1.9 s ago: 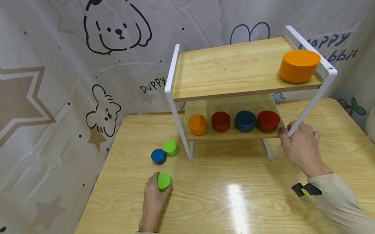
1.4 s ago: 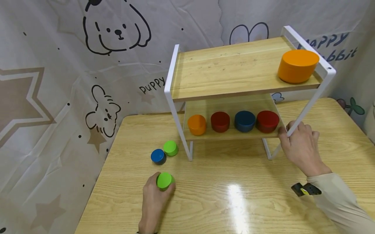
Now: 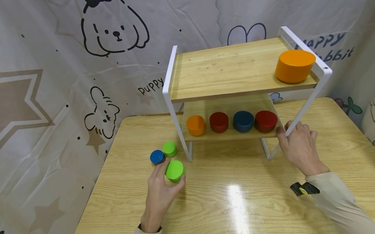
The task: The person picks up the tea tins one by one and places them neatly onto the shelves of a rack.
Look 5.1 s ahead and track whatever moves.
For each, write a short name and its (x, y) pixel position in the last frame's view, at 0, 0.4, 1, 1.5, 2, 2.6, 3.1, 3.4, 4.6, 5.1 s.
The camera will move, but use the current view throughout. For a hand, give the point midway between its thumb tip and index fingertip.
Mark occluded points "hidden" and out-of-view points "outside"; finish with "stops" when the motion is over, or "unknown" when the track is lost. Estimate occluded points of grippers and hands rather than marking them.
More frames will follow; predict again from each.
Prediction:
green round tea tin: (175, 171) (186, 168) (193, 162) (199, 152) (210, 127) (228, 103) (240, 87) (250, 75) (255, 70) (253, 69)
left hand: (179, 166) (190, 164) (196, 159) (202, 149) (214, 126) (233, 101) (246, 84) (254, 74) (259, 71) (252, 75)

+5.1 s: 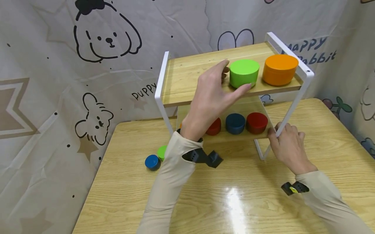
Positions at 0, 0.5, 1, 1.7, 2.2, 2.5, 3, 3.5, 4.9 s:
blue round tea tin: (153, 162) (153, 162) (153, 162) (153, 162) (153, 162) (153, 162) (153, 162) (147, 157) (149, 158)
left hand: (240, 78) (230, 73) (217, 84) (180, 124) (167, 139) (165, 142) (157, 150) (152, 158) (153, 159)

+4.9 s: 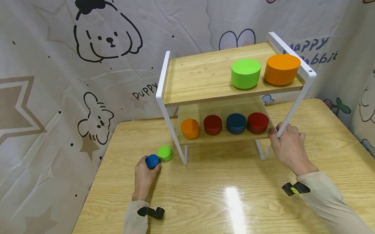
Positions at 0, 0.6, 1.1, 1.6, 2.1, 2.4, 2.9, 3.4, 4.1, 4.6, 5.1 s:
blue round tea tin: (153, 162) (150, 160) (150, 157) (150, 153) (154, 149) (162, 143) (172, 138) (181, 129) (184, 122) (186, 116) (193, 102)
left hand: (155, 160) (152, 157) (153, 153) (152, 149) (156, 145) (163, 139) (173, 133) (181, 124) (187, 117) (189, 111) (195, 99)

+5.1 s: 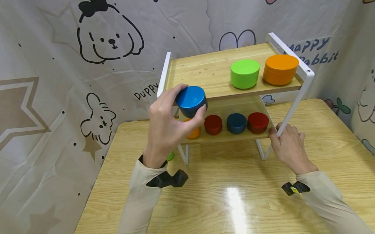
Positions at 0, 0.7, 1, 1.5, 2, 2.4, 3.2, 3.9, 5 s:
blue round tea tin: (192, 101) (195, 92) (199, 89) (206, 84) (210, 81) (213, 81) stops
left hand: (195, 99) (198, 89) (202, 86) (209, 82) (214, 78) (216, 77) (217, 77) (203, 89) (168, 136)

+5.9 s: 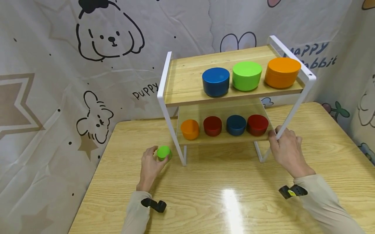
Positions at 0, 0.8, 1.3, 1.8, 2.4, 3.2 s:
green round tea tin: (164, 153) (164, 153) (164, 153) (162, 151) (158, 139) (156, 101)
left hand: (164, 150) (165, 153) (166, 152) (164, 150) (161, 138) (157, 100)

